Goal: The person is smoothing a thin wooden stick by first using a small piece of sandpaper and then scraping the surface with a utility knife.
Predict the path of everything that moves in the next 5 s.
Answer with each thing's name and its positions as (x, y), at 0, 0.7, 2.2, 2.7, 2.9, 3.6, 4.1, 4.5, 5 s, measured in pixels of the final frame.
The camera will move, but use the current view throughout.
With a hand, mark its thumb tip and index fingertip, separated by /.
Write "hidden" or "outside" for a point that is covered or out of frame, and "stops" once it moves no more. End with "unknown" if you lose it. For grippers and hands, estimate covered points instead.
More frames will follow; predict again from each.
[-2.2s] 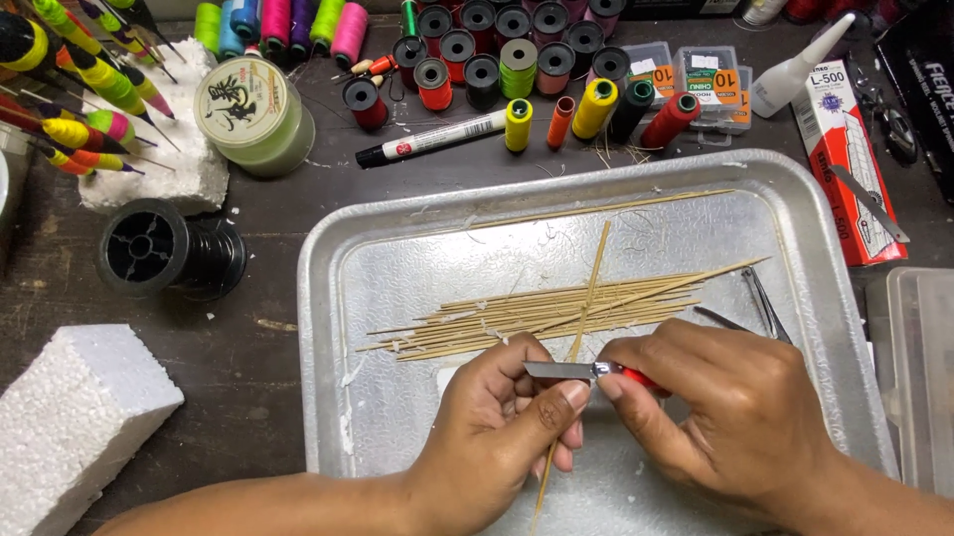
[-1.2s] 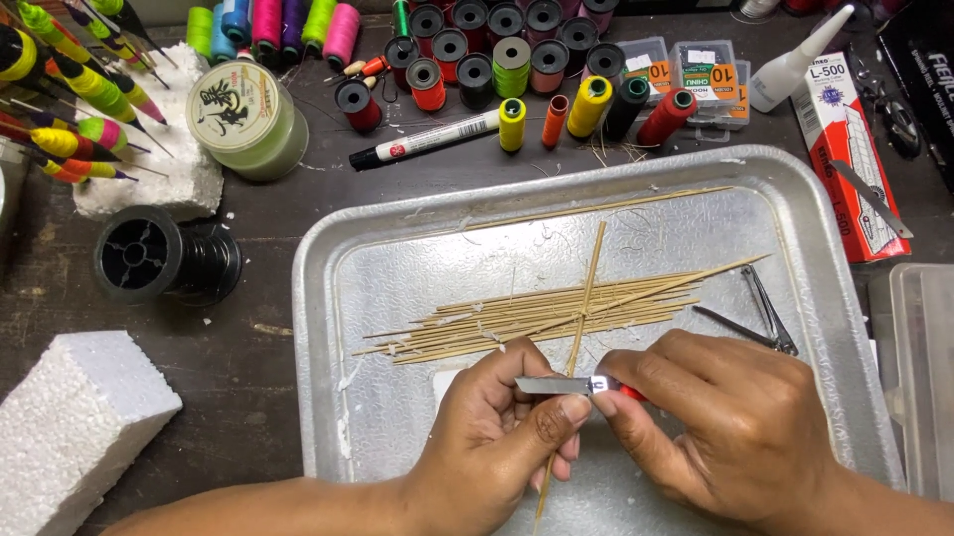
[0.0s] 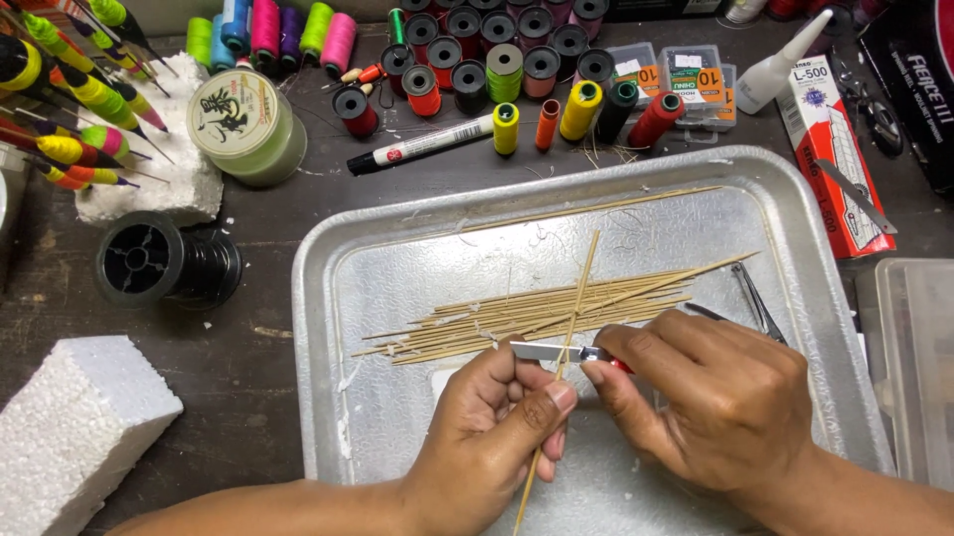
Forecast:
red-handled utility knife: (610, 359) (618, 365) (629, 347) (612, 381) (611, 381) (643, 353) (626, 367) (619, 380) (613, 369)
right hand: (600, 357)/(605, 349) (599, 370)/(607, 366) (612, 348)/(614, 338) (598, 389)/(602, 372) (599, 387)/(601, 371) (629, 356)/(620, 357) (611, 376)/(615, 373) (604, 384)/(606, 381) (600, 369)/(608, 360)

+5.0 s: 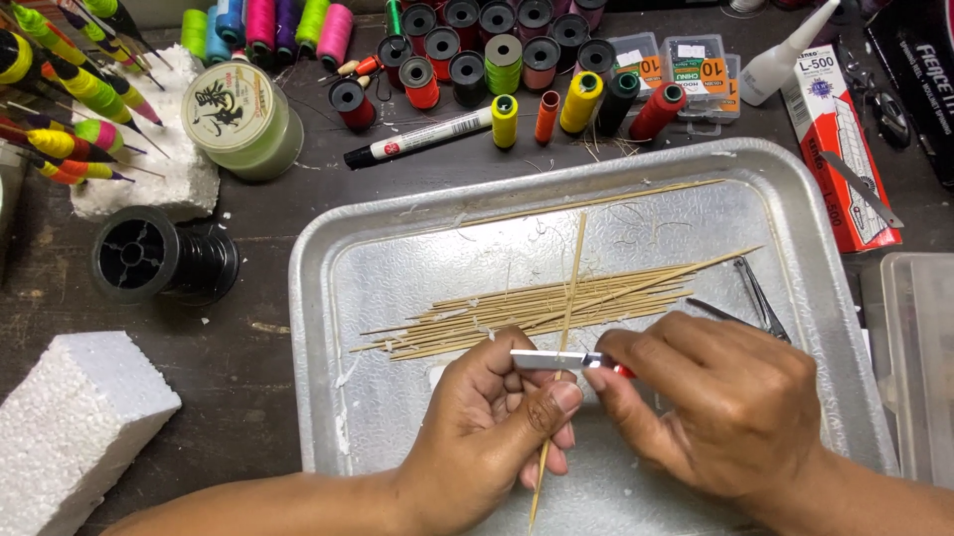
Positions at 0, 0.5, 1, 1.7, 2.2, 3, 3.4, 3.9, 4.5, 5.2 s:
thin wooden stick: (559, 369) (567, 380) (562, 367) (557, 376) (557, 378) (560, 377) (555, 377) (559, 369) (555, 373) (525, 349)
red-handled utility knife: (613, 365) (634, 337) (613, 378) (613, 350) (615, 350) (621, 353) (619, 343) (610, 371) (648, 319) (674, 280)
left hand: (574, 391)/(551, 400) (579, 400)/(557, 406) (580, 394)/(546, 398) (569, 391)/(545, 395) (572, 390)/(546, 397) (576, 393)/(550, 398) (573, 390)/(546, 394) (576, 386)/(541, 391) (578, 386)/(544, 388) (546, 345)/(529, 361)
right hand: (600, 365)/(607, 355) (615, 337)/(625, 326) (599, 384)/(604, 369) (598, 347)/(610, 339) (599, 348)/(610, 340) (604, 351)/(613, 349) (600, 346)/(613, 334) (598, 370)/(607, 367) (626, 322)/(614, 323) (665, 279)/(617, 286)

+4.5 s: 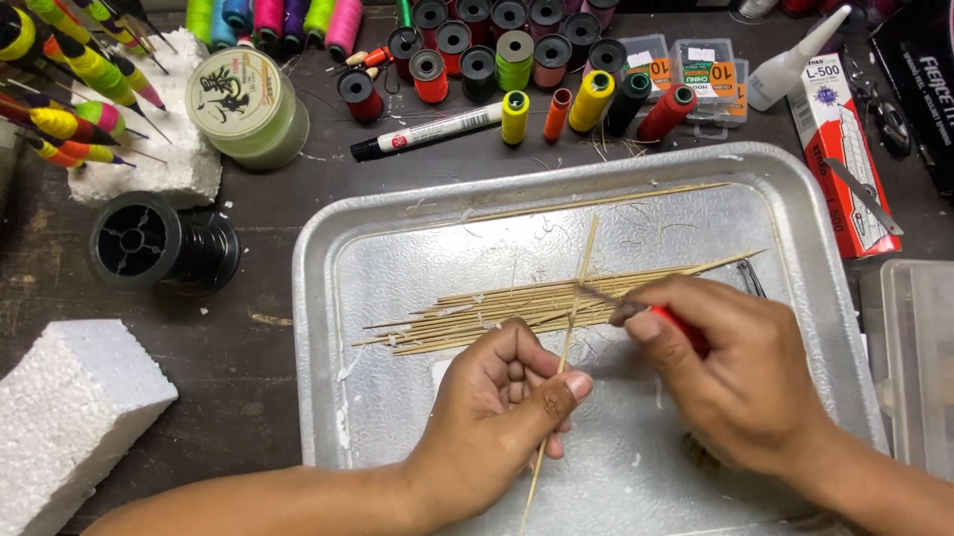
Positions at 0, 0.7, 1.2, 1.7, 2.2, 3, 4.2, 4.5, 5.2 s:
thin wooden stick: (560, 369) (534, 344) (543, 358) (538, 359) (540, 367) (556, 370) (592, 405) (585, 404) (637, 383)
red-handled utility knife: (656, 317) (681, 279) (698, 258) (680, 262) (828, 203) (711, 184) (672, 323) (693, 319) (744, 273)
left hand: (584, 382)/(550, 384) (555, 340)/(537, 356) (561, 349)/(596, 366) (555, 352)/(608, 363) (556, 366)/(561, 360) (568, 383)/(572, 389) (590, 411)/(566, 424) (577, 391)/(570, 418) (559, 378)/(553, 402)
right hand: (635, 319)/(621, 320) (673, 278)/(624, 284) (683, 269)/(645, 261) (673, 295)/(665, 237) (762, 209)/(750, 236) (696, 190)/(703, 172) (607, 360)/(607, 379) (623, 350)/(606, 362) (684, 290)/(661, 307)

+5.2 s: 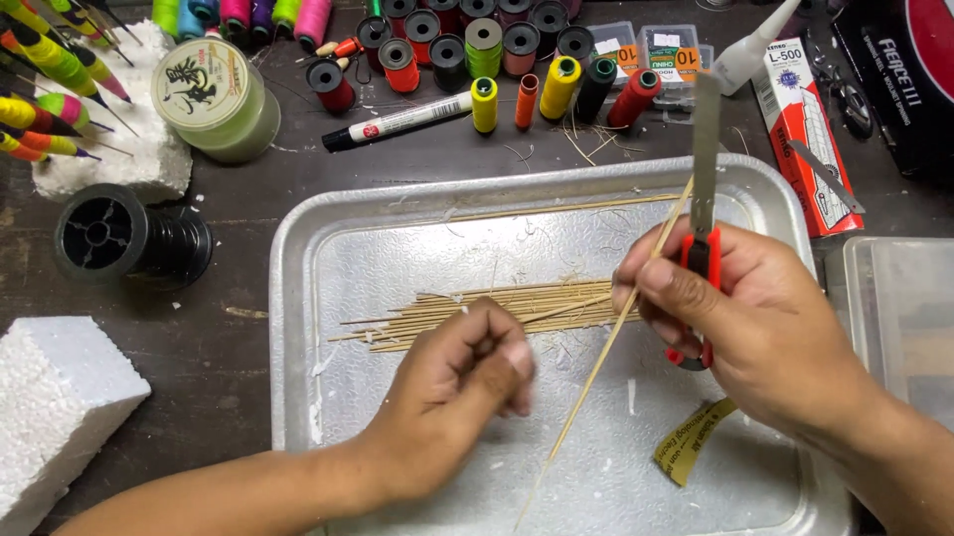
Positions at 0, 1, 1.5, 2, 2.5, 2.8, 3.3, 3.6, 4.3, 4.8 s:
thin wooden stick: (602, 357) (536, 348) (536, 351) (528, 348) (520, 353) (523, 351) (522, 351) (518, 352) (530, 354) (529, 352)
red-handled utility knife: (701, 246) (593, 350) (591, 357) (588, 354) (576, 347) stops
left hand: (523, 353)/(518, 378) (539, 360)/(547, 367) (540, 368)/(543, 374) (542, 364)/(524, 380) (532, 355)/(509, 383) (537, 363)/(517, 386) (534, 360)/(519, 385) (529, 353)/(508, 381) (542, 370)/(524, 389) (541, 362)/(525, 385)
right hand: (644, 264)/(625, 283) (583, 359)/(568, 342) (579, 363)/(566, 358) (578, 357)/(576, 347) (565, 347)/(573, 336) (567, 353)/(574, 345) (568, 350)/(578, 341) (558, 345)/(570, 336) (560, 356)/(569, 350) (564, 355)/(567, 346)

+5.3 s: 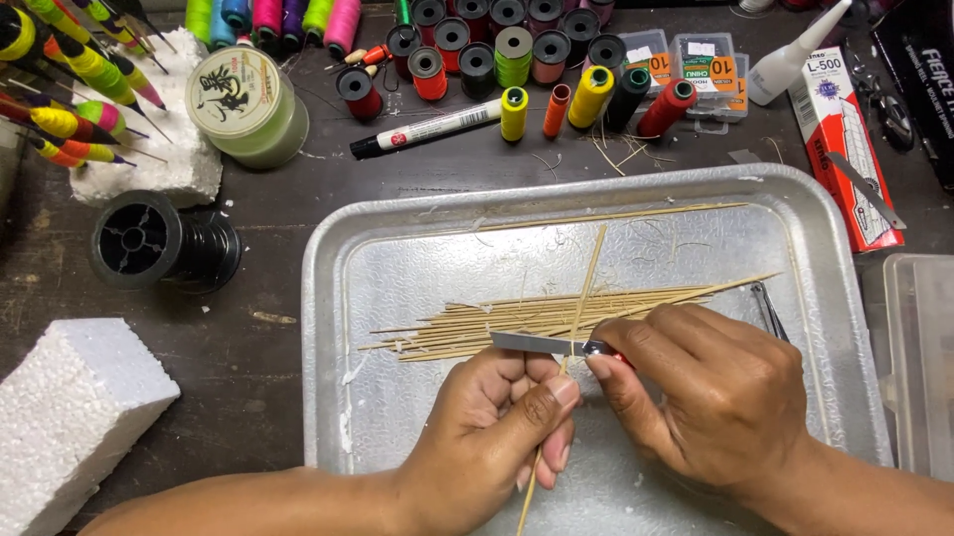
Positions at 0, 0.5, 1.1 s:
left hand: (570, 385)/(559, 412) (576, 394)/(557, 416) (559, 377)/(575, 388)
right hand: (604, 355)/(609, 343) (618, 335)/(621, 331) (611, 350)/(606, 337)

